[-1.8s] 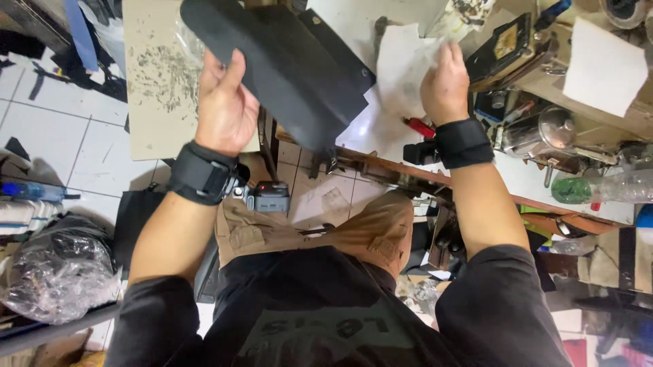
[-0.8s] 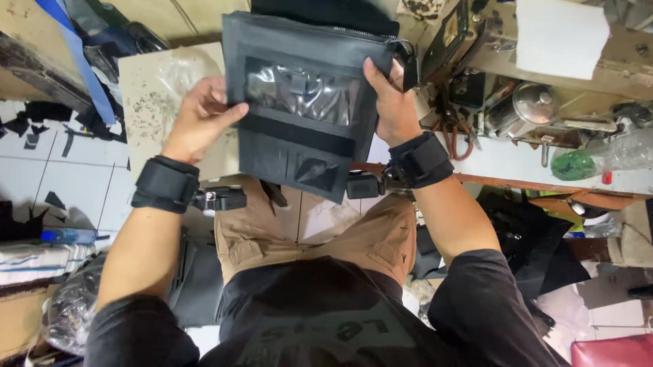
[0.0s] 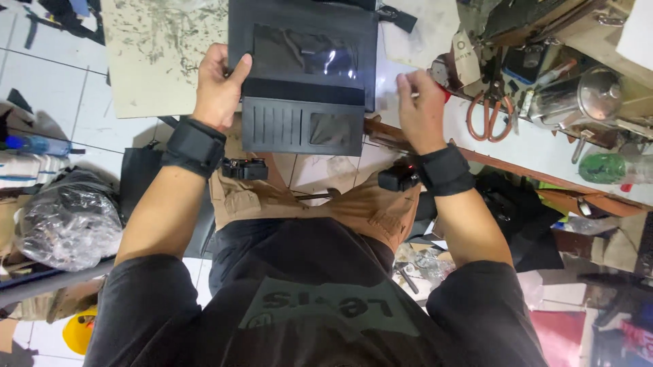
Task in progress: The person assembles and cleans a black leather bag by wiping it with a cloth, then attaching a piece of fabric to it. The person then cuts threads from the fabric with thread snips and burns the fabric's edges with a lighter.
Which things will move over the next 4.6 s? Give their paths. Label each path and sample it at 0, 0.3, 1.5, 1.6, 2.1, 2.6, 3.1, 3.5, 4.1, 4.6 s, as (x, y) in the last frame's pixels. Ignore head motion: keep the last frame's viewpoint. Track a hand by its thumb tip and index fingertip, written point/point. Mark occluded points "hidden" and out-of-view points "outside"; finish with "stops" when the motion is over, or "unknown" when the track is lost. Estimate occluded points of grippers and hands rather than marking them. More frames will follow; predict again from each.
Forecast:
black leather clutch bag: (304, 63) (311, 67) (304, 70) (304, 70) (304, 70) (312, 71) (310, 61) (306, 72) (308, 80) (307, 79)
white wiping cloth: (420, 33) (420, 33) (440, 33) (372, 77) (323, 61) (388, 110) (294, 101) (366, 87) (376, 185) (390, 145)
left hand: (249, 58)/(242, 56) (253, 83)/(232, 55) (244, 77)/(225, 49) (275, 88)/(255, 34) (255, 91)/(245, 86) (274, 123)/(264, 131) (271, 125)/(250, 135) (269, 126)/(259, 132) (262, 124)/(266, 122) (250, 143)/(257, 121)
right hand: (399, 81)/(401, 82) (436, 67)/(458, 45) (446, 27)/(458, 13) (395, 53)/(396, 28) (346, 84)/(314, 60) (390, 116)/(388, 105) (319, 109)/(286, 93) (393, 97)/(366, 75) (397, 178)/(367, 176) (405, 156)/(380, 144)

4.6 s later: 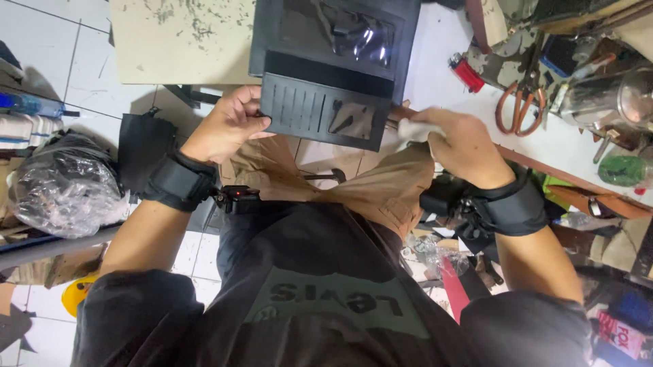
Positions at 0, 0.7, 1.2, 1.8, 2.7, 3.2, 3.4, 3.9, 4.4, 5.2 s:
black leather clutch bag: (334, 51) (340, 34) (335, 29) (337, 29) (331, 4) (338, 12) (335, 3) (300, 5) (272, 7) (368, 9)
white wiping cloth: (414, 129) (456, 23) outside (457, 17) (431, 68) (436, 61) (463, 33) outside stops
left hand: (268, 120)/(276, 96) (259, 48)/(252, 28) (264, 53)/(266, 40) (264, 53)/(254, 19) (256, 1)/outside (267, 14)/(262, 11) (264, 9)/(257, 4) unknown
right hand: (436, 147)/(409, 131) (481, 39)/(471, 16) outside (477, 32)/(459, 17) (479, 103)/(497, 84) (475, 64)/(489, 41) (550, 56)/(600, 21) (504, 228)/(499, 231) (476, 208)/(478, 210) (610, 189)/(608, 186)

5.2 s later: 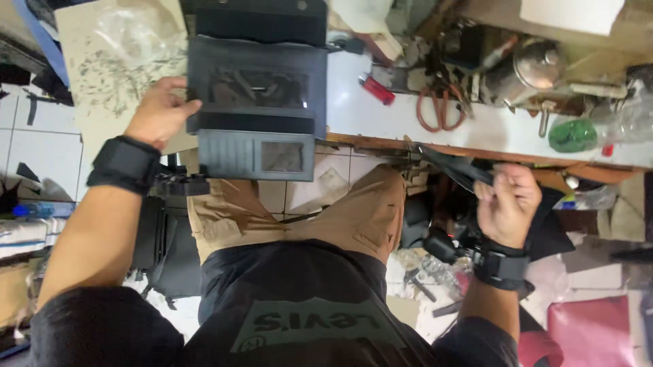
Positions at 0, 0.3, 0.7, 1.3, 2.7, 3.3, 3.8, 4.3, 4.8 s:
black leather clutch bag: (259, 88) (258, 102) (258, 102) (258, 102) (246, 83) (262, 63) (261, 53) (268, 55) (270, 60)
black wrist strap: (459, 168) (329, 148) (298, 150) (284, 151) (363, 92) (323, 47) (316, 30) (290, 18) hidden
left hand: (197, 104)/(187, 86) (239, 140)/(231, 101) (252, 145)/(261, 136) (273, 149)/(276, 149) (205, 74)/(216, 66) (225, 69)/(231, 52) (229, 79)/(242, 51) (230, 79)/(260, 41) (243, 76)/(267, 32)
right hand: (498, 176)/(496, 173) (379, 149)/(372, 142) (337, 149)/(332, 137) (286, 156)/(281, 143) (353, 90)/(348, 77) (305, 44)/(305, 33) (297, 23)/(302, 14) (286, 20)/(295, 11) (293, 31)/(305, 25)

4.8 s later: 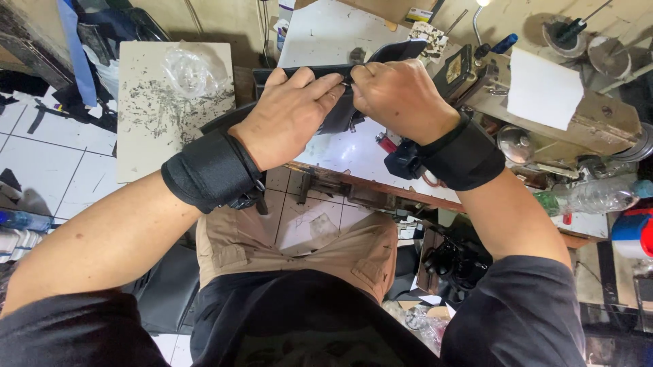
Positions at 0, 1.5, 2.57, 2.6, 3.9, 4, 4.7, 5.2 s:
black leather clutch bag: (335, 105) (334, 102) (333, 106) (334, 107) (332, 117) (334, 116) (333, 119) (344, 95)
black wrist strap: hidden (394, 147) (386, 150) (387, 150) (374, 97) (376, 97) (380, 98) (368, 112)
left hand: (310, 114)/(338, 84) (309, 120)/(342, 85) (339, 101)/(343, 96) (339, 102)/(342, 97) (338, 88)/(341, 86) (336, 90)/(341, 90) (346, 94)/(348, 95) (346, 94)/(362, 78)
right hand: (356, 86)/(367, 84) (370, 87)/(364, 79) (359, 100)/(358, 97) (359, 100)/(358, 97) (364, 101)/(365, 88) (365, 102)/(364, 89) (373, 104)/(371, 95) (363, 150)/(362, 129)

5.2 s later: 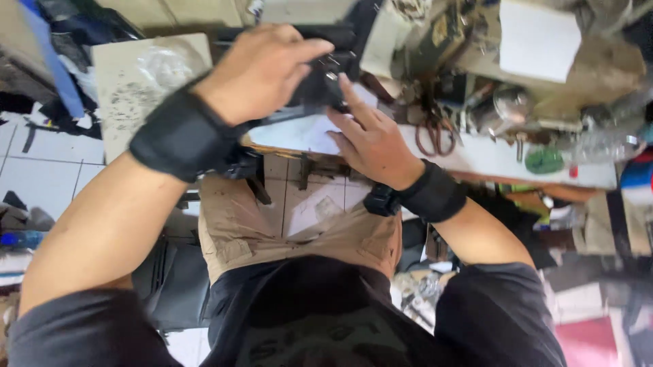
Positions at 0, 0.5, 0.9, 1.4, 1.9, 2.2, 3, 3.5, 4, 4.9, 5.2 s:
black leather clutch bag: (306, 76) (310, 74) (319, 73) (284, 75) (235, 74) stops
black wrist strap: (335, 92) (303, 114) (321, 122) (311, 126) (306, 131) (306, 133) (310, 134) (307, 126) stops
small metal thread snips: hidden (464, 137) (460, 141) (433, 111) (305, 57) (299, 56) (327, 22) (307, 45) (292, 48) (297, 58) (324, 56)
left hand: (308, 75)/(322, 55) (284, 80)/(305, 58) (276, 84)/(297, 62) (276, 99)/(304, 67) (281, 106)/(308, 77) (279, 106)/(307, 76) (277, 102)/(307, 75) (276, 103)/(307, 74) (276, 106)/(306, 74) (275, 104)/(304, 73) (271, 102)/(304, 71)
right hand: (337, 132)/(331, 111) (437, 147)/(441, 141) (453, 148)/(461, 142) (442, 117)/(439, 107) (307, 66)/(308, 52) (303, 62)/(311, 53) (320, 29)/(311, 18) (294, 53)/(310, 43) (286, 60)/(317, 51) (294, 58)/(304, 46) (323, 55)/(321, 40)

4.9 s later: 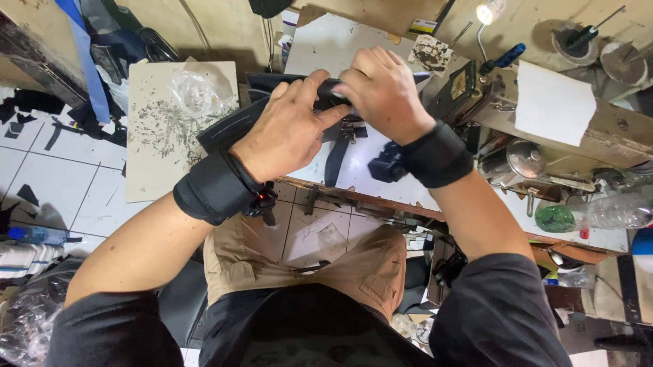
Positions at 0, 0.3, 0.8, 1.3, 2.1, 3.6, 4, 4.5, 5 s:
black leather clutch bag: (281, 100) (278, 102) (280, 101) (282, 100) (290, 98) (328, 155) (338, 194) (475, 289) outside
black wrist strap: (336, 160) (338, 157) (341, 160) (341, 161) (347, 160) (176, 128) (215, 139) (338, 186) outside
small metal thread snips: (340, 93) (365, 93) (343, 92) (335, 91) (343, 91) hidden hidden hidden hidden
left hand: (314, 131)/(345, 107) (310, 129)/(345, 105) (313, 136)/(348, 112) (314, 139)/(349, 114) (317, 140)/(351, 114) (249, 108)/(255, 116) (279, 160)/(287, 149) (406, 243)/(426, 196) (449, 271)/(467, 257)
right hand: (336, 92)/(347, 82) (363, 91)/(364, 78) (344, 91)/(360, 88) (337, 92)/(349, 87) (344, 88)/(356, 86) (403, 133)/(393, 120) (420, 177)/(410, 156) (560, 350)/(580, 340) outside

